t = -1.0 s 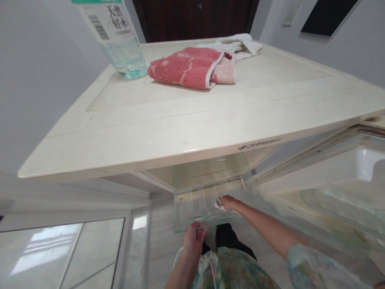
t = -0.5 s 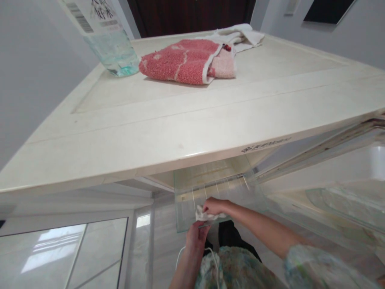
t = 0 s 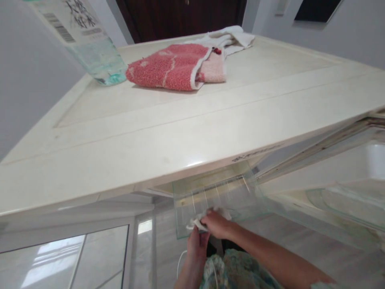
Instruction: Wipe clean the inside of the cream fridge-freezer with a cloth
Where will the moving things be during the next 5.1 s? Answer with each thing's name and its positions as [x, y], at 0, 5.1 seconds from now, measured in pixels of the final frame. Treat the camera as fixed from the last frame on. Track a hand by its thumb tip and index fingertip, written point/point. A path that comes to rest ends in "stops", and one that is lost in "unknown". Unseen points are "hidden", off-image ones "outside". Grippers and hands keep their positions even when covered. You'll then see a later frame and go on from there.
white cleaning cloth: [199, 222] [250, 177]
cream fridge door with shelves: [340, 185] outside
right hand: [209, 225]/[208, 226] outside

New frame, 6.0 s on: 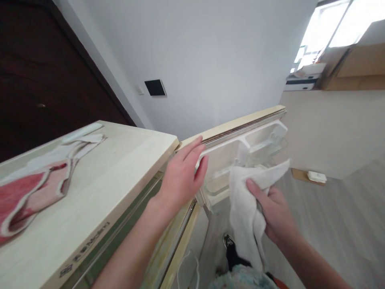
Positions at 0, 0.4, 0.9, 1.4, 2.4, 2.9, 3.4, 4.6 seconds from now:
white cleaning cloth: [248, 205] [200, 164] [223, 149] [279, 138] [236, 136] [301, 158] [324, 148] [260, 158]
left hand: [209, 159]/[210, 150] [208, 129]/[203, 139] [207, 132]/[205, 142] [207, 133]/[205, 142] [210, 132]/[205, 144] [210, 134]/[205, 143] stops
right hand: [240, 180]/[235, 179] [201, 160]/[196, 164] [235, 146]/[227, 144] [281, 126]/[277, 125] [252, 135]/[244, 134] [289, 136]/[286, 140] [322, 150]/[315, 150] [262, 152]/[256, 154]

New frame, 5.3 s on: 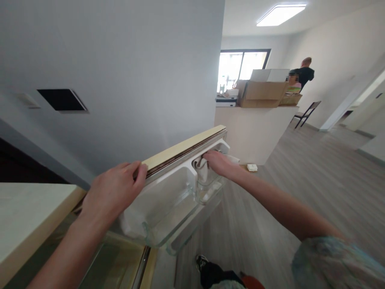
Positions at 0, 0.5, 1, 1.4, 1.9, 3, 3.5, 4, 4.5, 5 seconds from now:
white cleaning cloth: [203, 169] [204, 170] [208, 169] [210, 171] [207, 181] hidden [222, 165] [185, 189] [146, 213] [160, 220]
right hand: [208, 160]/[204, 162] [209, 164]/[207, 167] [213, 164]/[210, 167] [214, 165]/[211, 167] [211, 180]/[206, 184] unknown

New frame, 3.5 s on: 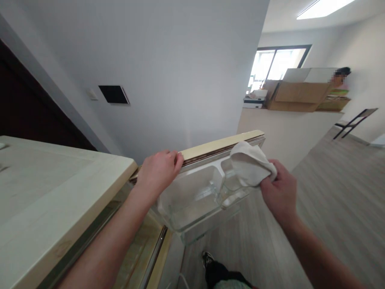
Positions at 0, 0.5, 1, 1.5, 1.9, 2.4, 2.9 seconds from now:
white cleaning cloth: [251, 164] [212, 180] [174, 195] [184, 205] [187, 208] [206, 187] [176, 195]

